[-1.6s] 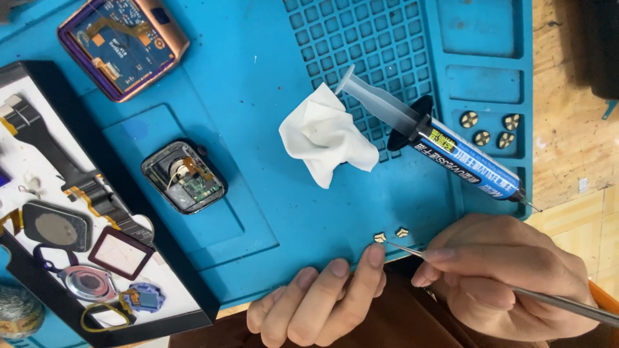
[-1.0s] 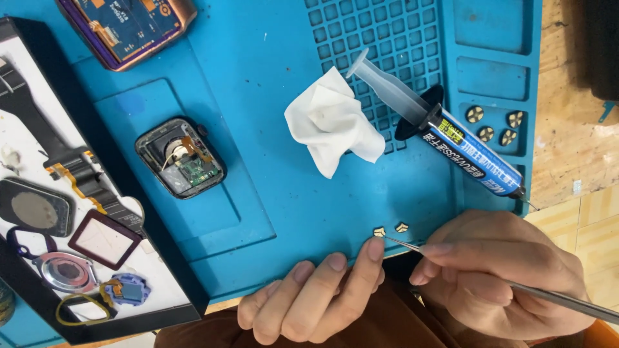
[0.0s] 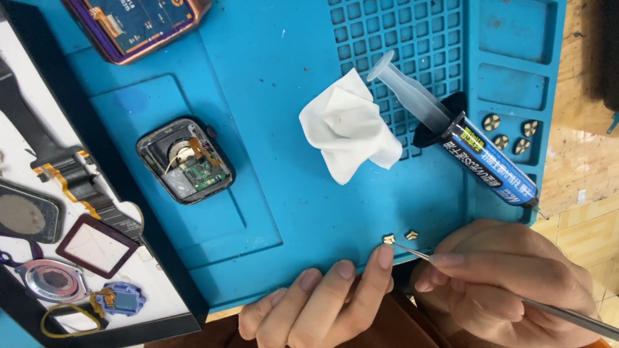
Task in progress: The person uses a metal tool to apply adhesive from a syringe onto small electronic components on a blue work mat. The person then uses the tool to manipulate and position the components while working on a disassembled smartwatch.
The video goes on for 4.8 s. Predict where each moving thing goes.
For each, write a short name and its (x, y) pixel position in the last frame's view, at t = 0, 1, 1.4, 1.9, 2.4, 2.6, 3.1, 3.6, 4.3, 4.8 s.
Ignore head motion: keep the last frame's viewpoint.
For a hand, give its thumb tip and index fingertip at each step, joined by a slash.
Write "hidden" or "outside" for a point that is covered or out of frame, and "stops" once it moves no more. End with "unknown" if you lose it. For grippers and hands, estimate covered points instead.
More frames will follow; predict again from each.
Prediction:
thin metal spatula tool: (537, 304) (535, 306) (537, 306) (538, 308) (554, 303) (562, 302) (593, 324) outside outside hidden
left hand: (397, 257)/(382, 258) (396, 258)/(379, 259) (395, 259)/(382, 259) (393, 258)/(380, 261) (393, 281)/(382, 260) (391, 290)/(377, 263) (390, 297)/(388, 270) outside outside unknown
right hand: (462, 281)/(440, 259) (467, 286)/(440, 260) (462, 283)/(445, 261) (476, 293)/(441, 261) (516, 291)/(455, 258) (500, 281)/(459, 258) (528, 309)/(479, 279) outside outside unknown

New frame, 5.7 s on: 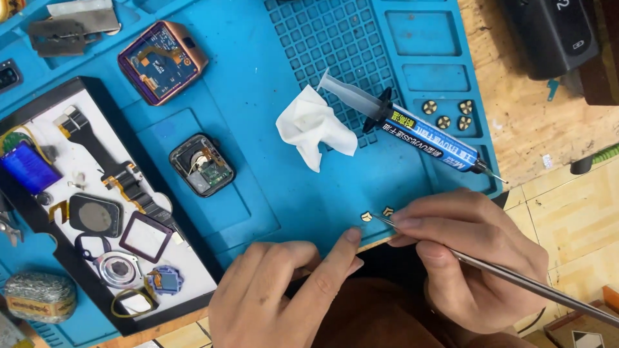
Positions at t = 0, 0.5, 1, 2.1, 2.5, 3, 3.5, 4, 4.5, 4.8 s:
thin metal spatula tool: (498, 272) (495, 264) (612, 304) outside outside outside outside outside (505, 317) (477, 296)
small gold and black contact disc: (367, 217) (367, 217) (367, 217) (367, 217) (367, 217) (367, 217) (367, 217) (367, 217) (354, 218) (354, 219)
left hand: (360, 254)/(354, 232) (350, 253)/(342, 227) (338, 246)/(337, 223) (371, 249)/(343, 223) (372, 246)/(349, 212) (371, 243)/(359, 212) (373, 243)/(360, 211) (354, 260)/(342, 224) (348, 250)/(332, 227) (340, 248)/(333, 228)
right hand: (429, 242)/(406, 223) (442, 245)/(410, 222) (588, 301)/(520, 251) outside/(589, 184) outside/(595, 187) outside/(590, 186) outside/(588, 184) outside (501, 336)/(461, 275) (458, 297)/(420, 251)

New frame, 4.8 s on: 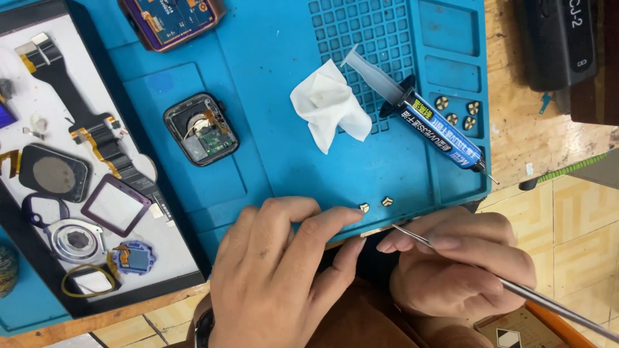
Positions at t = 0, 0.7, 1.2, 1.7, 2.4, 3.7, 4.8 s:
thin metal spatula tool: (511, 286) (502, 270) (502, 271) (474, 259) (467, 254) (462, 258) (460, 254)
left hand: (359, 233)/(353, 212) (358, 232)/(360, 203) (360, 224)/(362, 204) (348, 228)/(357, 215) (358, 229)/(358, 215) stops
right hand: (497, 286)/(445, 240) (470, 251)/(430, 230) (472, 253)/(432, 230) (447, 256)/(415, 227) (440, 248)/(411, 223) (428, 246)/(403, 225) (429, 244)/(402, 221)

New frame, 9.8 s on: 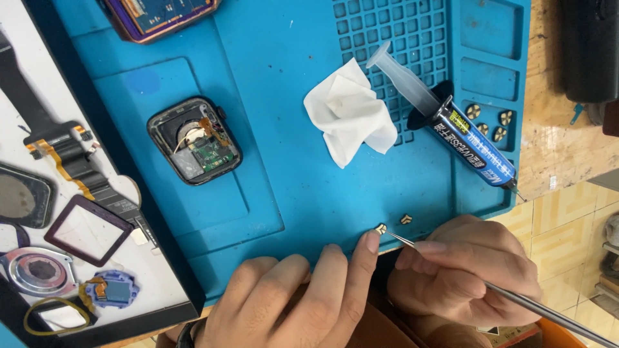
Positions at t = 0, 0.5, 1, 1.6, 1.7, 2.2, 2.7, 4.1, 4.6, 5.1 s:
thin metal spatula tool: (509, 294) (512, 295) (512, 295) (510, 298) (511, 296) (512, 297) (521, 291) (515, 296) stops
right hand: (472, 284)/(425, 246) (474, 282)/(429, 247) (472, 286)/(426, 249) (465, 280)/(422, 247) (470, 286)/(424, 248) (467, 284)/(421, 247) (490, 281)/(439, 251) (479, 276)/(431, 250) (485, 250)/(429, 249) (480, 270)/(431, 247)

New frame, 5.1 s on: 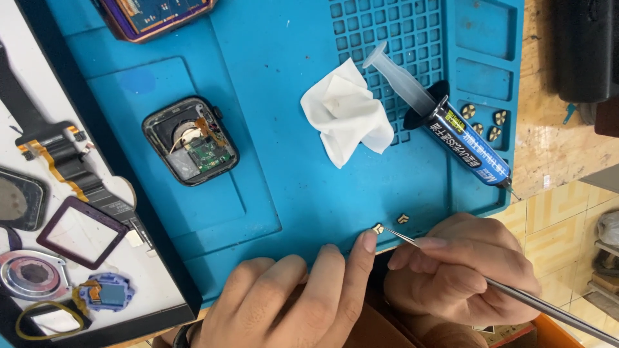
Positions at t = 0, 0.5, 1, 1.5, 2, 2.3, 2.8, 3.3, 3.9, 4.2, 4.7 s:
thin metal spatula tool: (513, 291) (511, 292) (512, 291) (512, 291) (517, 289) (538, 304) (569, 341) (604, 333) (548, 339) (517, 336) (505, 317)
small gold and black contact disc: (378, 228) (378, 228) (378, 228) (378, 228) (378, 228) (378, 228) (378, 228) (378, 228) (378, 228) (367, 225) (366, 227)
left hand: (369, 254)/(371, 240) (369, 254)/(372, 240) (368, 256)/(372, 240) (367, 256)/(371, 240) (362, 257)/(368, 241) (392, 276)/(370, 263) (416, 305)/(391, 296) (317, 331)/(320, 324) (366, 306)/(341, 296) (360, 288)/(350, 280) (347, 268)/(344, 263)
right hand: (477, 267)/(428, 245) (480, 262)/(426, 248) (481, 256)/(429, 243) (480, 246)/(427, 244) (485, 261)/(434, 244) (503, 311)/(447, 275) (484, 337)/(438, 305) (538, 293)/(481, 260) (475, 308)/(436, 259) (456, 311)/(420, 264) (456, 299)/(417, 259)

